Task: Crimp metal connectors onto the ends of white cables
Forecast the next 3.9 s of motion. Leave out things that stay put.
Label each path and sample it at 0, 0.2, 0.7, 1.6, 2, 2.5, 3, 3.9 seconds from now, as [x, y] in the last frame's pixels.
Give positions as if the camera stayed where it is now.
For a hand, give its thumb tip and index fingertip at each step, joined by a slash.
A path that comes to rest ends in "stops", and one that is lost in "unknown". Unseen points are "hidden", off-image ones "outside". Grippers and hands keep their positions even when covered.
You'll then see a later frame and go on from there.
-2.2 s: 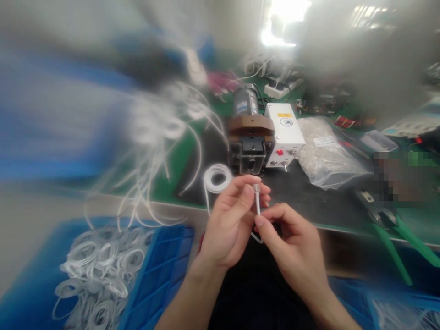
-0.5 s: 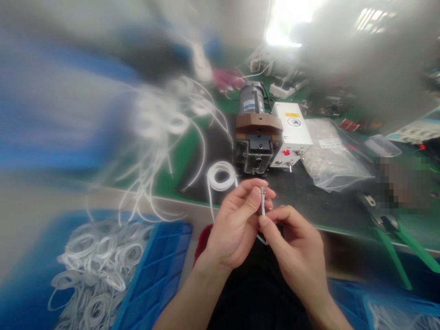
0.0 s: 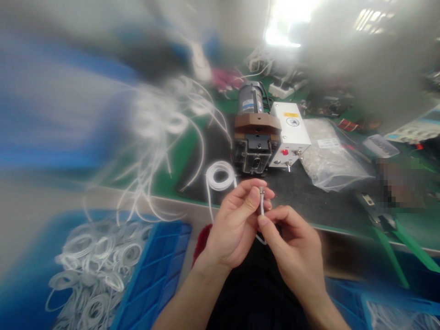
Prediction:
left hand: [260, 189]/[263, 186] [261, 189]/[263, 186] [261, 190]/[263, 187] [258, 203]/[261, 195] [264, 235]/[270, 231] [248, 220]/[253, 216] [247, 219]/[252, 215] [248, 212]/[252, 206]
right hand: [261, 218]/[262, 226] [262, 218]/[262, 226] [261, 219]/[262, 227] [266, 217]/[266, 224] [262, 192]/[261, 205] [254, 183]/[249, 191] [254, 182]/[248, 188] [252, 175]/[247, 181]

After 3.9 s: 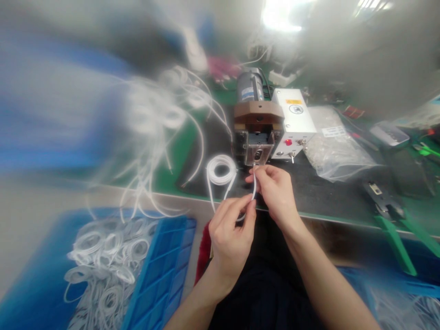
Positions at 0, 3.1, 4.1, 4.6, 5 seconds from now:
left hand: [251, 205]/[254, 199] [166, 160]/[169, 155] [137, 68]/[126, 59] unknown

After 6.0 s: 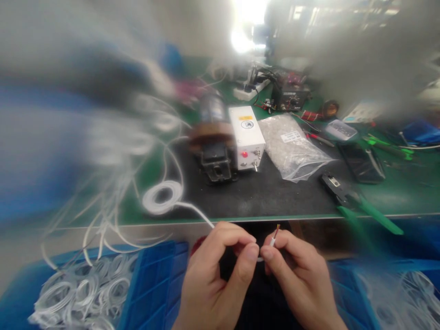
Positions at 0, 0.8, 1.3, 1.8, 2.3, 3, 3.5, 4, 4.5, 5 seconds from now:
left hand: [252, 243]/[254, 249] [250, 240]/[256, 245] [252, 238]/[254, 246] [249, 237]/[252, 244] [248, 237]/[251, 245] [246, 235]/[248, 243] [243, 235]/[246, 240] [247, 252]/[253, 234] [249, 254]/[259, 244] [247, 252]/[256, 241]
right hand: [262, 245]/[269, 269] [251, 249]/[251, 265] [249, 247]/[252, 267] [247, 249]/[252, 268] [246, 252]/[253, 271] [246, 249]/[253, 269] [245, 246]/[250, 265] [249, 243]/[247, 254] [269, 240]/[267, 242] [266, 241]/[269, 258]

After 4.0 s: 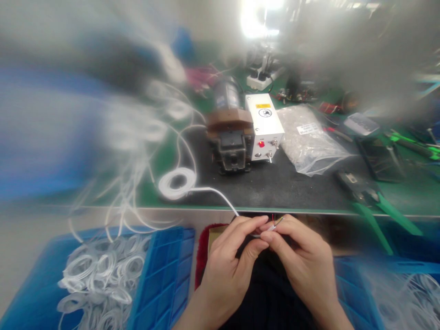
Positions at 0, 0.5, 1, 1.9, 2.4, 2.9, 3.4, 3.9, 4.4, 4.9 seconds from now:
left hand: [261, 239]/[268, 222] [263, 241]/[275, 232] [260, 239]/[272, 229] [270, 236]/[272, 243] [268, 232]/[271, 238] [269, 231]/[272, 235] [267, 232]/[270, 236] [265, 232]/[267, 236] [265, 233]/[269, 236] [268, 234]/[273, 234]
right hand: [265, 230]/[263, 240] [286, 228]/[284, 230] [283, 229]/[286, 245] [277, 227]/[276, 242] [278, 226]/[276, 238] [283, 232]/[284, 234] [279, 230]/[281, 242] [271, 238]/[273, 250] [274, 226]/[275, 239] [273, 229]/[273, 241]

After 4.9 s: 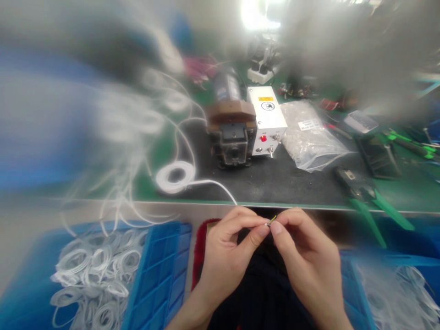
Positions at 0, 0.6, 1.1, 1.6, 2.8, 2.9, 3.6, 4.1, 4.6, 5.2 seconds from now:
left hand: [269, 228]/[273, 228] [267, 226]/[272, 227] [265, 222]/[269, 227] [264, 221]/[268, 229] [262, 222]/[266, 228] [261, 222]/[265, 229] [259, 225]/[264, 233] [263, 229]/[267, 234] [263, 229]/[268, 236] [265, 224]/[270, 230]
right hand: [274, 223]/[275, 235] [275, 217]/[274, 227] [275, 220]/[275, 228] [273, 225]/[275, 230] [268, 228]/[270, 238] [266, 227]/[269, 239] [268, 230]/[271, 231] [272, 222]/[274, 230] [272, 223]/[275, 232] [276, 221]/[278, 234]

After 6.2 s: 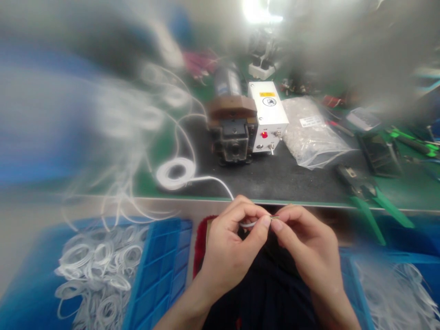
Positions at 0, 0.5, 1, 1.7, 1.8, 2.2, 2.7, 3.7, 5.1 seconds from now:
right hand: [272, 220]/[275, 229] [272, 219]/[274, 226] [272, 218]/[274, 225] [273, 216]/[275, 228] [274, 217]/[275, 227] [273, 215]/[275, 227] [273, 216]/[276, 229] [276, 215]/[276, 225] [278, 209]/[276, 220]

